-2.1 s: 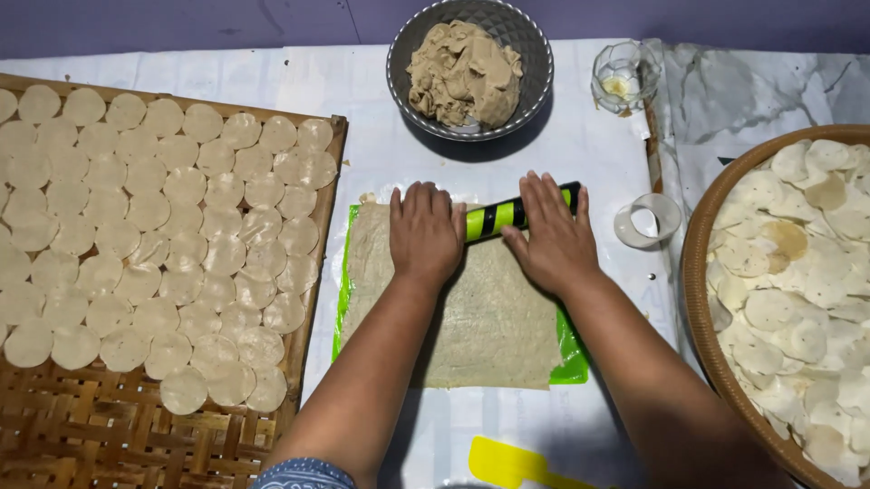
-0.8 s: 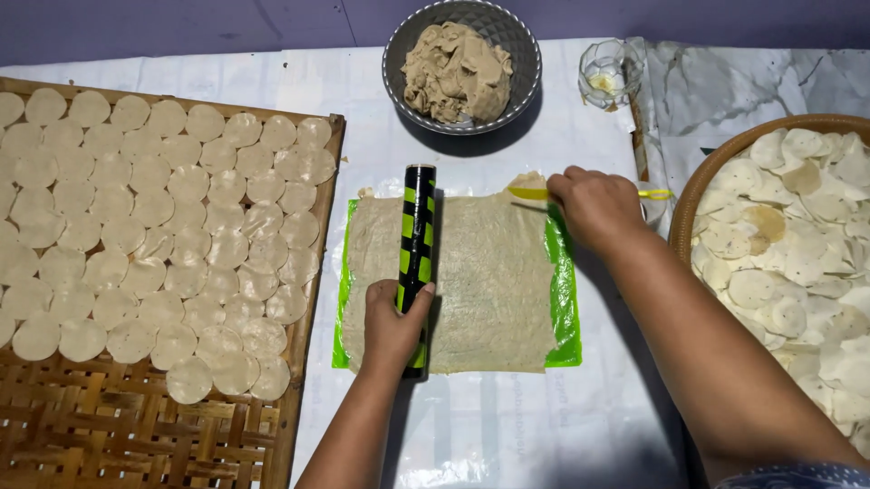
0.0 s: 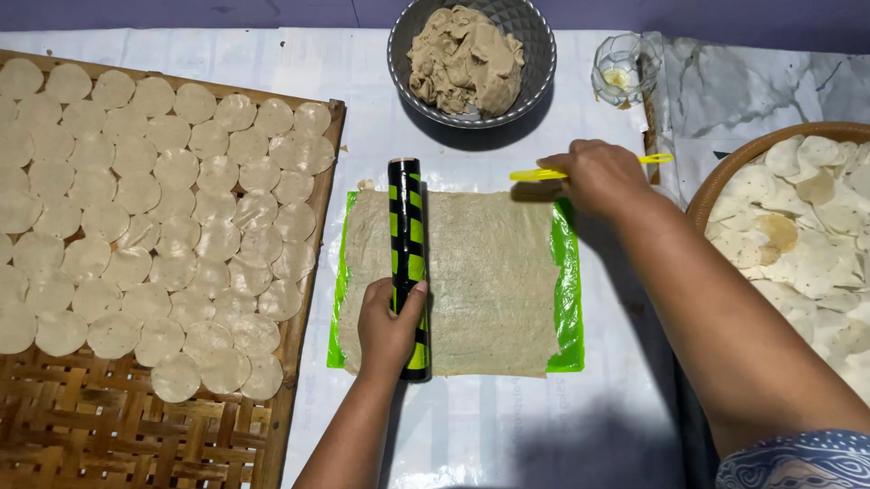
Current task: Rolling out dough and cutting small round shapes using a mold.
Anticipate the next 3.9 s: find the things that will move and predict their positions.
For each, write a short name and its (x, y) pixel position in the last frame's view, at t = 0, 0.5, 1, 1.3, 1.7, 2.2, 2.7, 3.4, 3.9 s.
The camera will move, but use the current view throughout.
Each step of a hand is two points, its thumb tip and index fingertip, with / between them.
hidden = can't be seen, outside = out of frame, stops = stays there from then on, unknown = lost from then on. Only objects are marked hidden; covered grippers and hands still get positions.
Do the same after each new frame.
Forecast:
green and black striped rolling pin: (409, 269) (396, 267) (402, 267) (402, 267) (403, 266) (403, 268) (406, 269) (503, 307) (509, 264)
yellow plastic spatula: (585, 168) (558, 173) (557, 177) (594, 201) (582, 294) (633, 242) (621, 225) (529, 392) (529, 392)
translucent round plastic cutter: (655, 209) (655, 209) (655, 209) (655, 209) (655, 209) (649, 210) (633, 157) stops
small scrap of dough: (536, 190) (521, 187) (520, 193) (572, 199) (556, 312) (553, 310) (553, 310) hidden hidden
left hand: (421, 284)/(413, 298) (411, 291)/(413, 298) (414, 292)/(416, 299) (418, 292)/(417, 299) (419, 293)/(416, 301) (416, 293)/(414, 300) (418, 288)/(415, 296) (497, 337)/(498, 293) (511, 221)/(491, 185)
right hand: (565, 183)/(547, 169) (545, 191)/(538, 166) (545, 191)/(534, 165) (583, 223)/(572, 196) (569, 305)/(572, 294) (623, 246)/(631, 222) (602, 218)/(612, 201) (559, 325)/(578, 287) (550, 222)/(569, 203)

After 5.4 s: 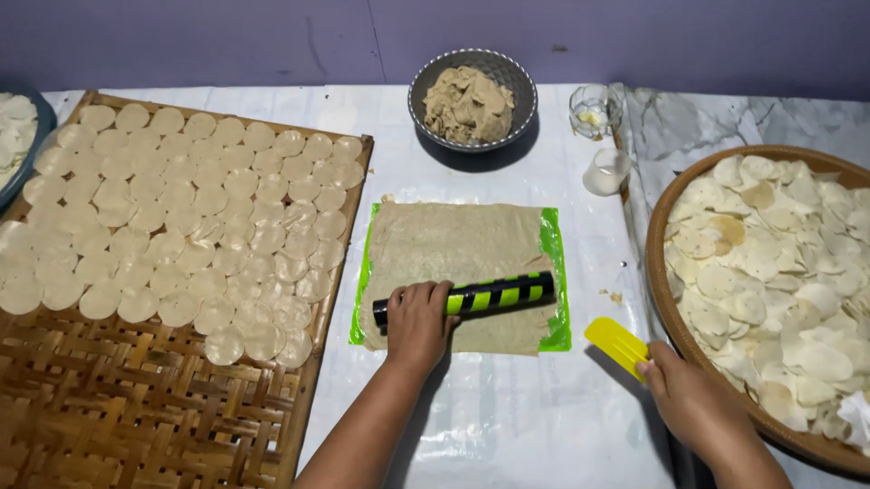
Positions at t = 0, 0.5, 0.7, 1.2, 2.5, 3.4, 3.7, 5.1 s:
green and black striped rolling pin: (465, 302) (471, 293) (471, 293) (471, 293) (471, 293) (461, 293) (462, 290) (521, 235)
yellow plastic spatula: (644, 367) (571, 85) (557, 70) (522, 71) (530, 119) (592, 272) (619, 334) (604, 321)
gray bowl of dough: (473, 99) (473, 99) (473, 99) (472, 72) (476, 79) stops
small lump of dough: hidden hidden hidden (476, 101) (486, 89) (553, 228) (546, 210) (546, 210)
left hand: (455, 319)/(447, 284) (459, 175)/(434, 157) (459, 135)/(419, 130) (456, 113)/(421, 111) (474, 109)/(405, 65) (462, 310)/(453, 274) (456, 312)/(455, 274) (512, 206)/(498, 183)
right hand: (647, 369)/(655, 371) (553, 84)/(559, 91) (540, 69)/(542, 78) (508, 77)/(506, 93) (528, 110)/(528, 129) (591, 286)/(571, 252) (612, 345)/(600, 308) (553, 205)/(565, 183)

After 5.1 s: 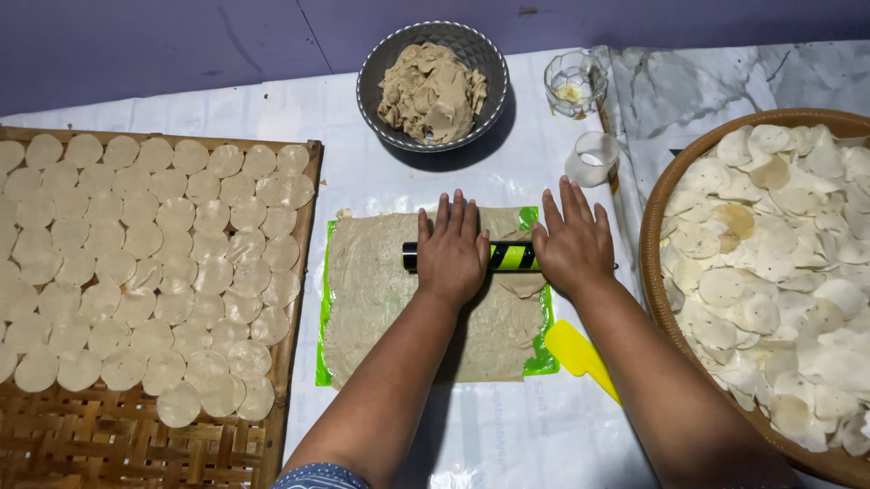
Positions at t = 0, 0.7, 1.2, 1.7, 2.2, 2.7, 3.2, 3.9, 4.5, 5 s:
green and black striped rolling pin: (503, 257) (509, 253) (506, 275) (502, 302) (509, 285) (507, 295) (502, 294) (512, 314) (519, 375) (509, 343)
yellow plastic spatula: (598, 374) (598, 374) (614, 387) (631, 377) (645, 368) stops
left hand: (488, 231)/(472, 203) (500, 232)/(481, 203) (474, 286)/(483, 253) (485, 319)/(488, 279) (491, 258)/(476, 230) (478, 238)/(455, 199) (471, 247)/(458, 210) (475, 269)/(448, 228) (478, 391)/(468, 348) (443, 348)/(457, 322)
right hand: (535, 225)/(547, 196) (538, 217)/(553, 191) (554, 365)/(555, 319) (576, 292)/(575, 269) (544, 245)/(565, 225) (547, 229)/(560, 205) (540, 236)/(553, 205) (536, 256)/(547, 230) (552, 375)/(562, 325) (568, 362)/(563, 323)

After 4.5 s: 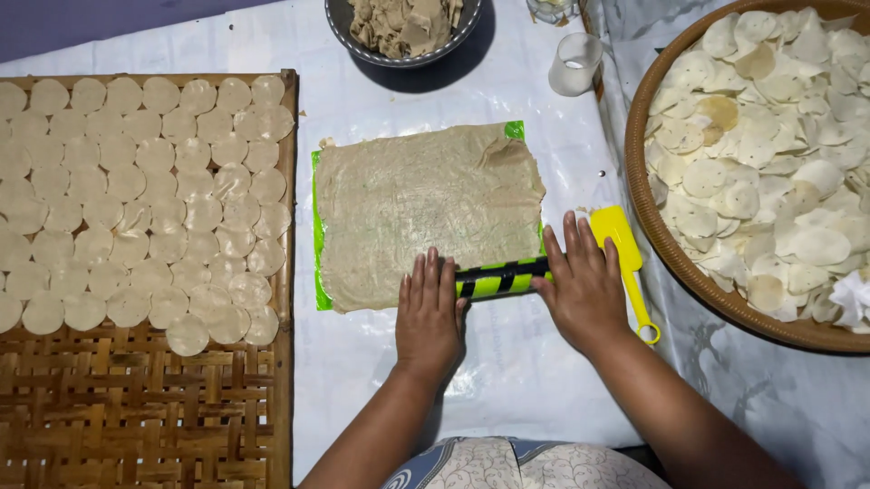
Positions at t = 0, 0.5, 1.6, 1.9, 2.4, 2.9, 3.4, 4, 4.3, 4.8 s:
green and black striped rolling pin: (502, 278) (492, 249) (490, 168) (485, 133) (485, 120) (488, 181) (474, 139) (468, 127) (472, 140) (475, 161)
left hand: (464, 299)/(451, 259) (427, 260)/(438, 232) (463, 175)/(449, 141) (463, 100)/(443, 90) (461, 146)/(438, 102) (451, 198)/(438, 158) (417, 110)/(396, 81) (406, 81)/(397, 83) (392, 120)/(388, 99) (428, 127)/(408, 101)
right hand: (534, 277)/(543, 229) (551, 268)/(545, 230) (495, 191)/(529, 151) (493, 114)/(524, 91) (502, 150)/(532, 98) (528, 201)/(527, 159) (495, 96)/(510, 67) (515, 148)/(515, 106) (525, 168)/(520, 125) (494, 132)/(516, 102)

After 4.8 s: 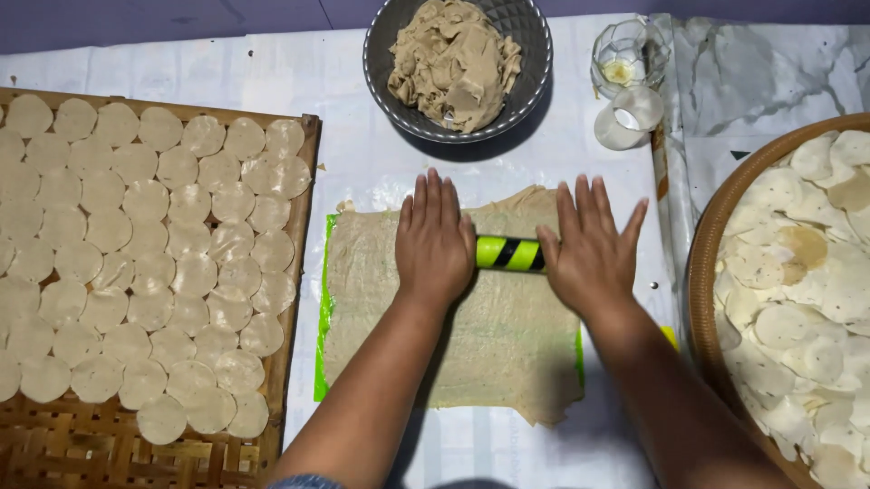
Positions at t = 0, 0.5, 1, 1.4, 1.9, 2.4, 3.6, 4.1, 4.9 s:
green and black striped rolling pin: (514, 254) (510, 246) (511, 188) (520, 218) (517, 292) (519, 294) (541, 357) (551, 428) (640, 286)
left hand: (469, 216)/(448, 183) (478, 279)/(466, 236) (495, 207)/(461, 170) (502, 250)/(471, 193) (484, 297)/(473, 258) (487, 305)/(479, 268) (494, 327)/(478, 283) (500, 462)/(494, 416) (531, 459)/(535, 412)
right hand: (539, 227)/(563, 192) (531, 292)/(560, 240) (541, 205)/(557, 139) (584, 222)/(559, 179) (539, 308)/(576, 259) (542, 316)/(567, 265) (543, 314)/(552, 275) (579, 425)/(571, 375) (624, 323)/(663, 278)

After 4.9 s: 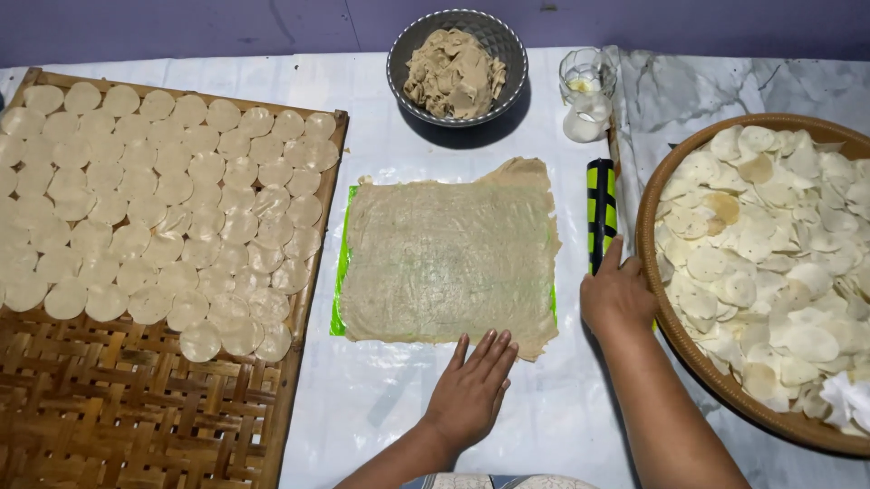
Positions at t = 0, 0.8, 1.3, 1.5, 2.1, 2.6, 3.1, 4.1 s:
translucent round plastic cutter: (587, 118) (568, 181) (544, 313) (541, 310) (536, 314) (545, 310) (542, 310) (499, 310)
left hand: (508, 383)/(513, 344) (503, 374)/(509, 339) (505, 370)/(513, 339) (505, 369)/(513, 340) (505, 378)/(504, 348) (377, 343)/(359, 316) (382, 340)/(361, 315) (386, 341)/(363, 315)
right hand: (592, 277)/(624, 239) (580, 206)/(585, 199) (564, 340)/(557, 333) (560, 333)/(551, 328) (515, 317)/(530, 280) (526, 310)/(540, 294) (529, 312)/(541, 283) (481, 316)/(489, 295)

